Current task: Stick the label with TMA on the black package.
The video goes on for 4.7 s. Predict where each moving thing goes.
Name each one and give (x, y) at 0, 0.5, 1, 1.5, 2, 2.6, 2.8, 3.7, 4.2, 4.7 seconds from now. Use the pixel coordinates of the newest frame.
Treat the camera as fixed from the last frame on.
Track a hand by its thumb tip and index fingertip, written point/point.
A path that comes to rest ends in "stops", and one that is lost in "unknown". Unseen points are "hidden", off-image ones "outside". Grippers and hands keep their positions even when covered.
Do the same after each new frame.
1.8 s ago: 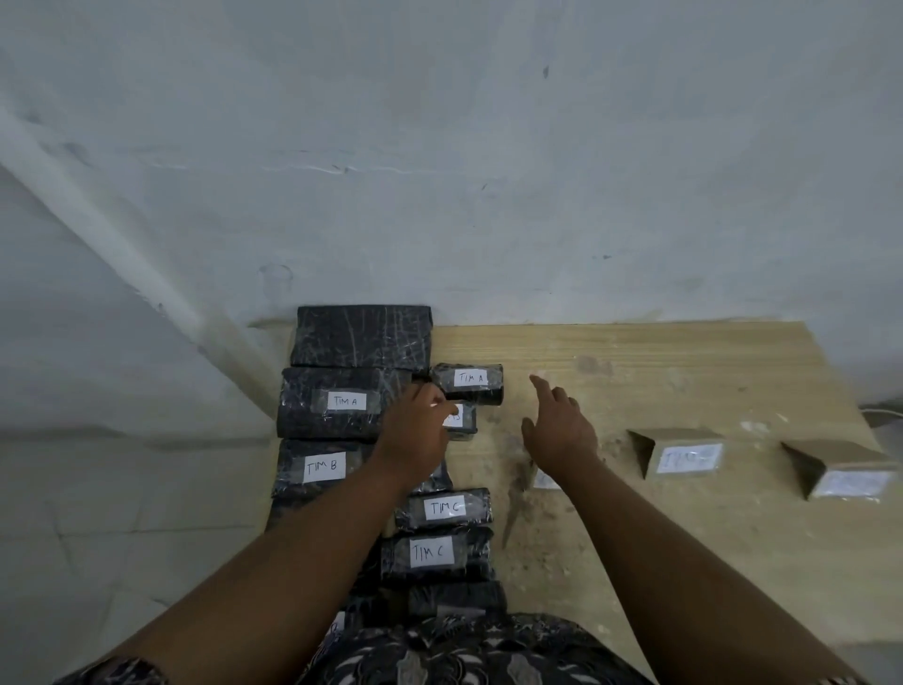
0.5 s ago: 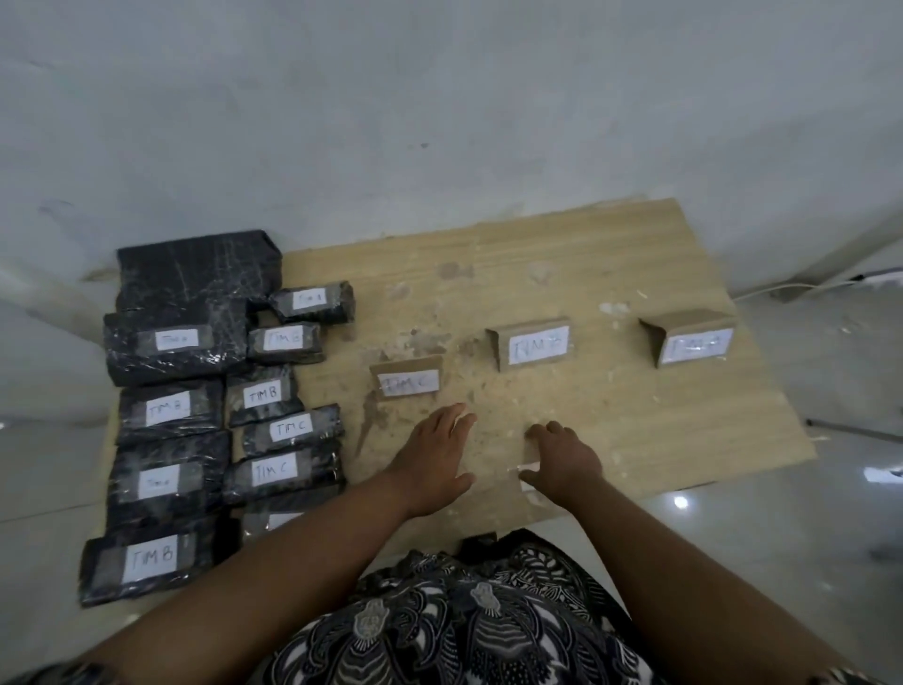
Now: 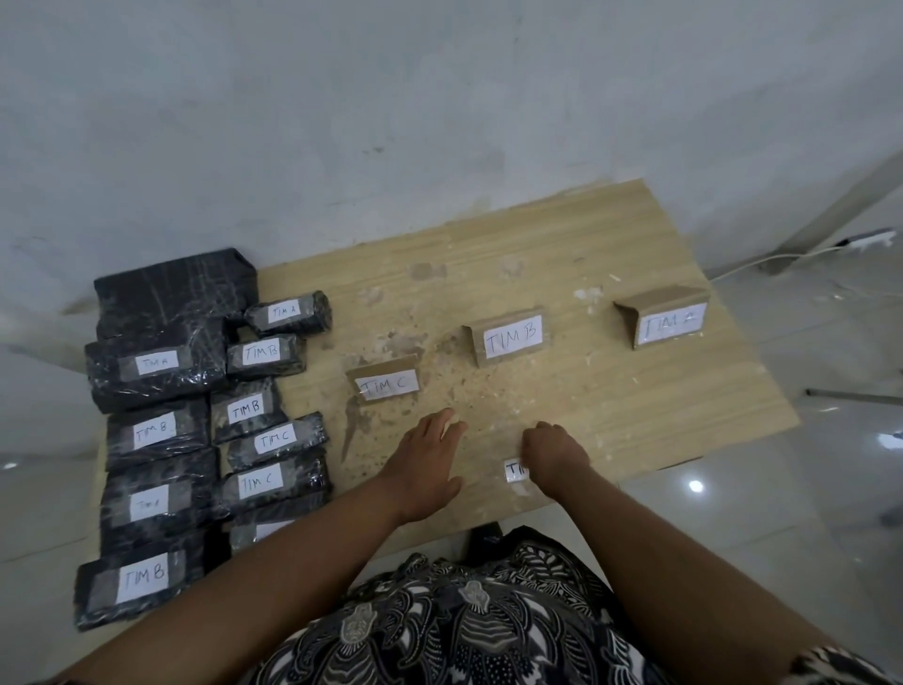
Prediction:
white TIM A label with clear tape: (518, 470) (474, 429) (327, 401) (245, 382) (186, 384) (197, 357) (197, 354) (160, 301) (160, 291) (174, 294)
left hand: (464, 475)/(462, 418) (419, 448)/(409, 410) (328, 389)/(344, 413) (222, 385)/(233, 393) (157, 390)/(159, 398) (157, 365)/(161, 365) (154, 360)/(156, 364) (120, 305)/(126, 299) (125, 291)/(122, 292) (134, 294)/(126, 283)
right hand: (538, 457)/(533, 447) (487, 422)/(493, 412) (344, 403)/(342, 401) (260, 373)/(271, 383) (203, 379)/(213, 386) (212, 349)/(225, 350) (216, 347)/(230, 346) (181, 294)/(178, 288) (180, 284)/(177, 284) (190, 286)/(191, 278)

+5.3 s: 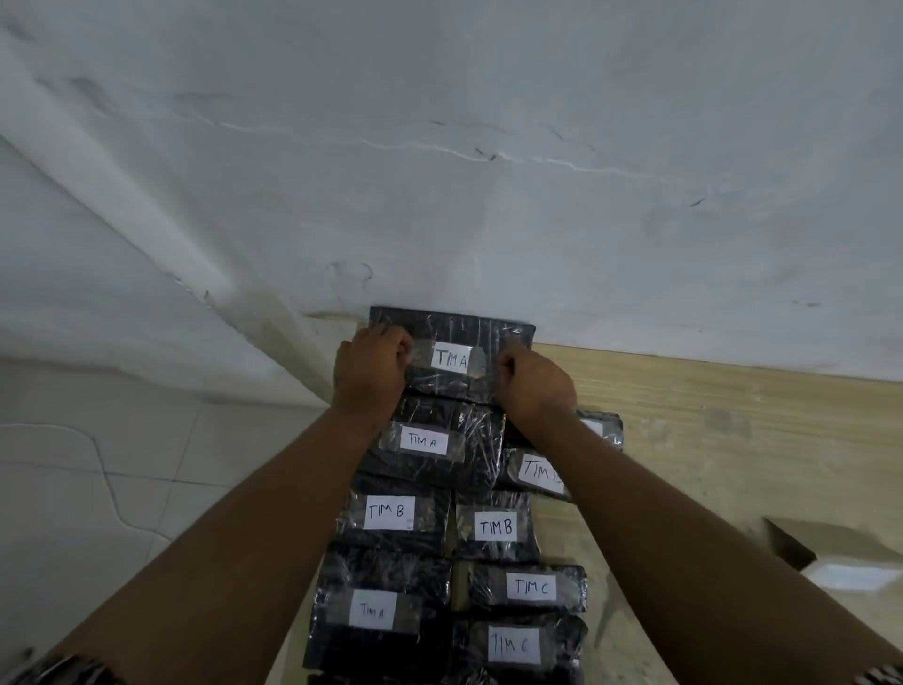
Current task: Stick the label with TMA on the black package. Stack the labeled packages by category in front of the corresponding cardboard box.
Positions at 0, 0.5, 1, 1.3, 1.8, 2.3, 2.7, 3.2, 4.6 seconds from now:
thick black TIM C package: outside outside outside outside outside outside outside outside (742, 684)
medium black TIM C package: (518, 648) (518, 648) (518, 648) (518, 648) (518, 648) (518, 648) (518, 648) (518, 648) (550, 676)
left hand: (404, 354)/(407, 351) (390, 497)/(388, 521) (436, 627)/(436, 623) (462, 674)/(465, 669) outside outside outside outside outside/(543, 633)
right hand: (505, 359)/(506, 365) (542, 489)/(539, 483) (579, 658)/(571, 653) outside outside outside outside outside (737, 631)/(732, 601)

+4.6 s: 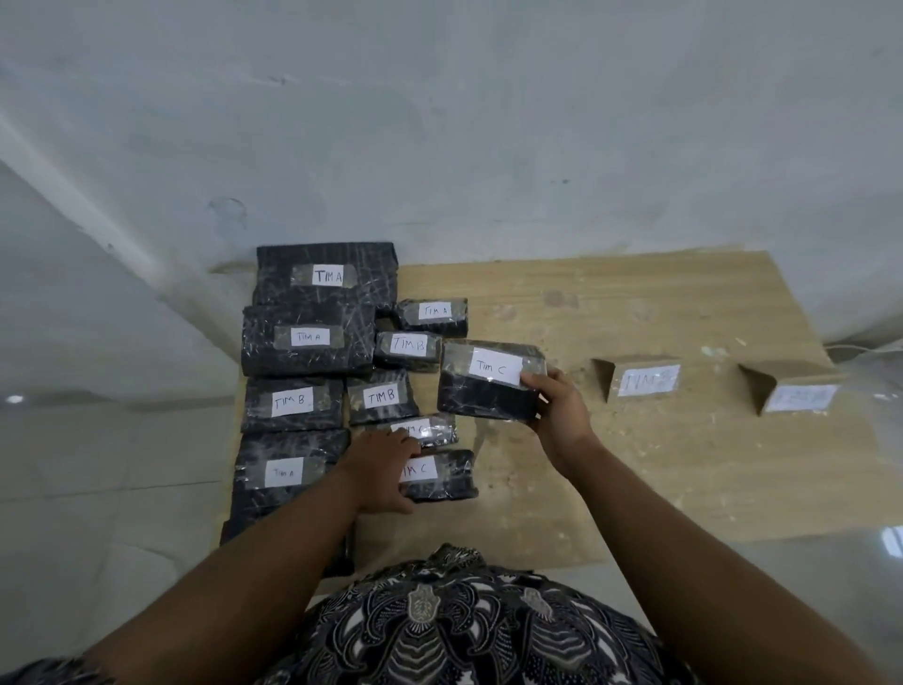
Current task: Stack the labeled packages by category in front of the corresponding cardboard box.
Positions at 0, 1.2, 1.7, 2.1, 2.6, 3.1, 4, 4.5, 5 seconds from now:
thick black TIM C package: (492, 379) (535, 360) (526, 341) stops
medium black TIM C package: (423, 475) (523, 331) (526, 341) (526, 348) (527, 326) (521, 324) (526, 342) (525, 349) (524, 350)
left hand: (416, 510)/(418, 451) (518, 351)/(514, 308) (523, 367)/(524, 315) (524, 361)/(516, 311) (521, 324)/(499, 301) (517, 327)/(492, 308) (515, 348)/(501, 321) (509, 355)/(488, 317) (500, 353)/(477, 320)
right hand: (521, 382)/(523, 372) (564, 360)/(551, 349) (584, 352)/(554, 333) (575, 354)/(560, 332) (570, 332)/(567, 327) (562, 333)/(560, 328) (570, 355)/(571, 348) stops

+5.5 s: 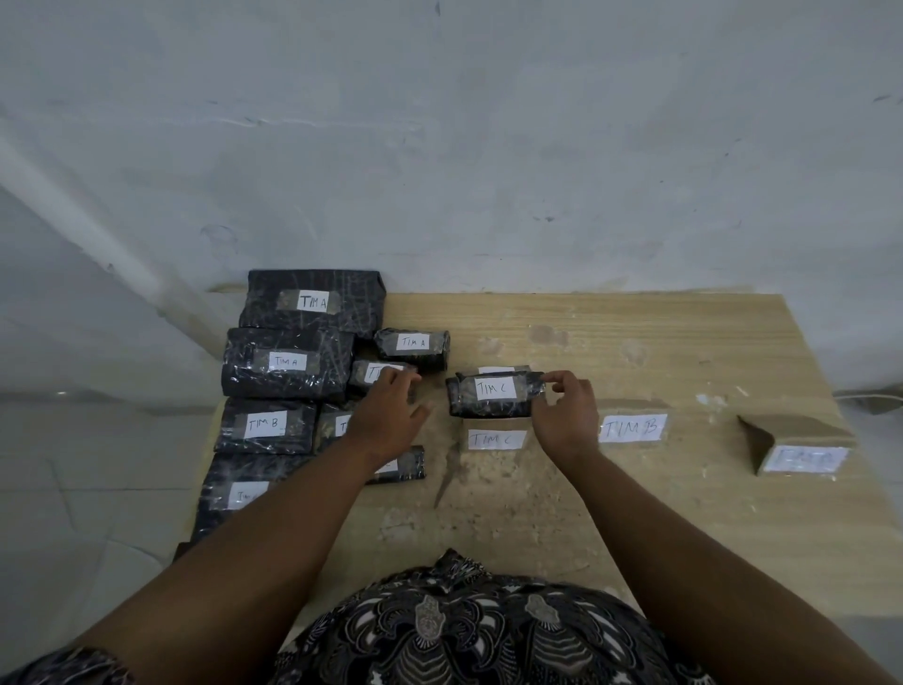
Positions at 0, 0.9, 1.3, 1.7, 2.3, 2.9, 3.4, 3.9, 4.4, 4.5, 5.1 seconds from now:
slim black TIM C package: (389, 465) (379, 467) (381, 464) (382, 464) (369, 461) (419, 444) (481, 387) (501, 357) (507, 367) (506, 372) (499, 361)
left hand: (427, 404)/(418, 380) (338, 491)/(329, 472) (341, 495)/(327, 462) (335, 497)/(332, 470) (291, 463)/(297, 459) (356, 443)/(353, 444) (419, 391)/(422, 390) (464, 360)/(450, 348) (460, 361)/(455, 354) (459, 368)/(454, 361) (466, 372)/(448, 352)
right hand: (537, 397)/(540, 382) (417, 473)/(410, 471) (393, 468)/(428, 454) (395, 473)/(412, 462) (389, 473)/(406, 468) (436, 452)/(452, 426) (512, 388)/(527, 360) (530, 355)/(538, 337) (535, 368)/(537, 352) (531, 372)/(535, 358) (514, 371)/(526, 344)

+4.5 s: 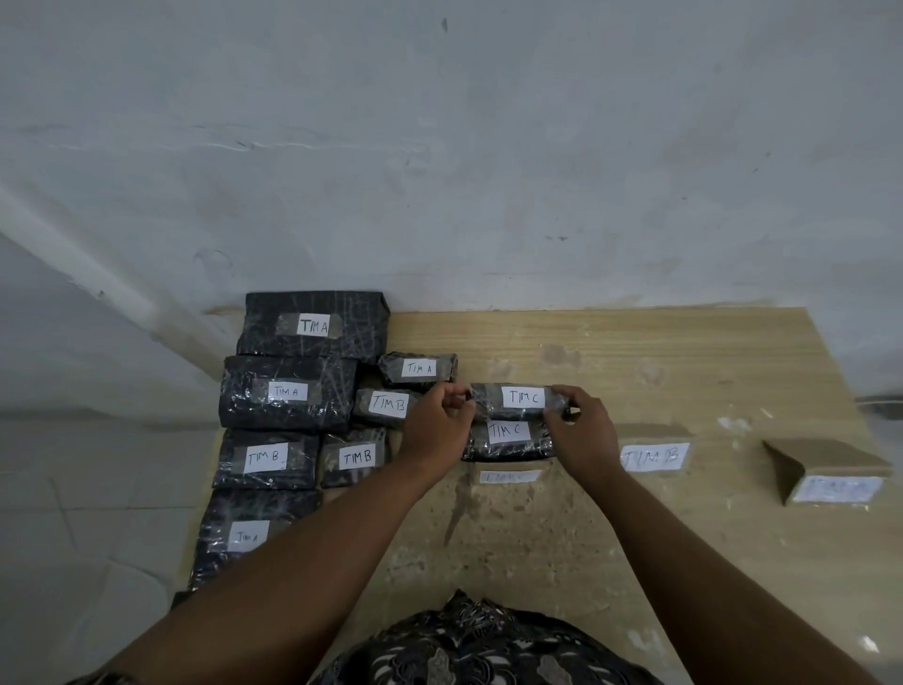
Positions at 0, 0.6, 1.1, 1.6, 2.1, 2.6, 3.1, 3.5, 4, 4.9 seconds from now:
slim black TIM C package: (519, 400) (511, 387) (508, 391) (503, 388) (498, 368) stops
long black TIM B package: (184, 671) (184, 671) (184, 671) (184, 671) (184, 671) (184, 671) (184, 671) (193, 669) (225, 661) (402, 536)
left hand: (471, 401)/(465, 393) (478, 405)/(457, 380) (479, 401)/(458, 381) (482, 398)/(469, 384) (463, 394)/(457, 390) (344, 453)/(345, 471) (220, 547)/(217, 550) (218, 593)/(188, 600) (228, 569)/(231, 618) (340, 465)/(340, 476)
right hand: (547, 404)/(550, 388) (528, 402)/(540, 371) (526, 403)/(536, 379) (522, 392)/(535, 373) (531, 392)/(536, 380) (464, 443)/(460, 425) (346, 552)/(332, 535) (282, 621)/(327, 575) (310, 577)/(334, 570) (461, 496)/(491, 485)

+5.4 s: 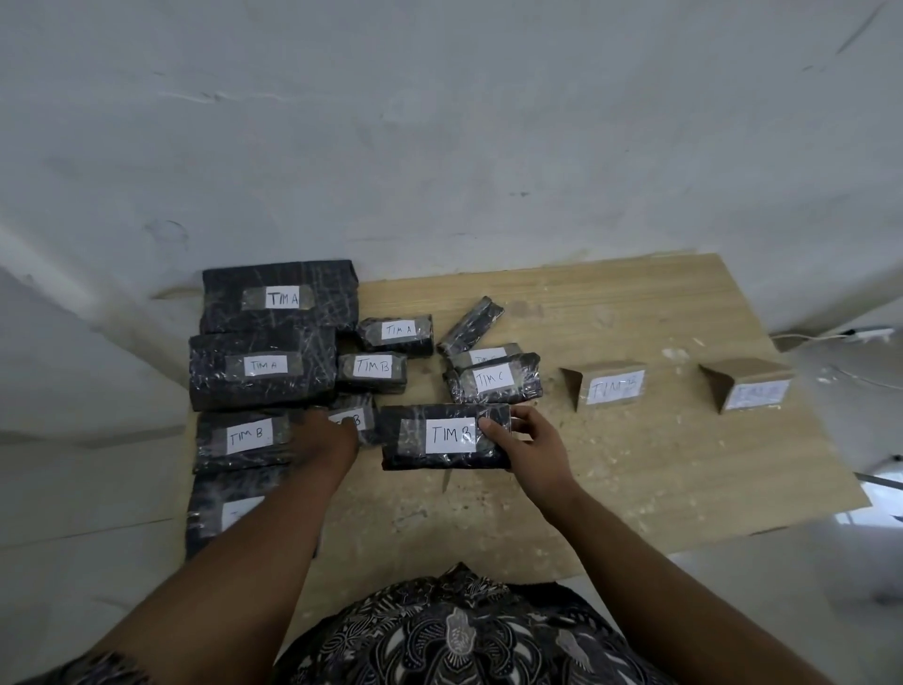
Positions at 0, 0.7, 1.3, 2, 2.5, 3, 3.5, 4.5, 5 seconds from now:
long black TIM B package: (447, 436) (495, 369) (586, 326) (595, 335) stops
left hand: (349, 423)/(334, 425) (406, 376)/(400, 380) (556, 315)/(565, 338) (602, 324)/(569, 323) (572, 322)/(574, 319) (371, 397)/(372, 392) (328, 434)/(319, 437) (341, 422)/(346, 429) (306, 425)/(308, 433)
right hand: (482, 420)/(498, 414) (542, 346)/(541, 342) (633, 307)/(626, 310) (638, 323)/(644, 310) (623, 326)/(620, 310) (489, 359)/(477, 357) (394, 398)/(404, 379) (383, 362)/(386, 368) (375, 367)/(378, 373)

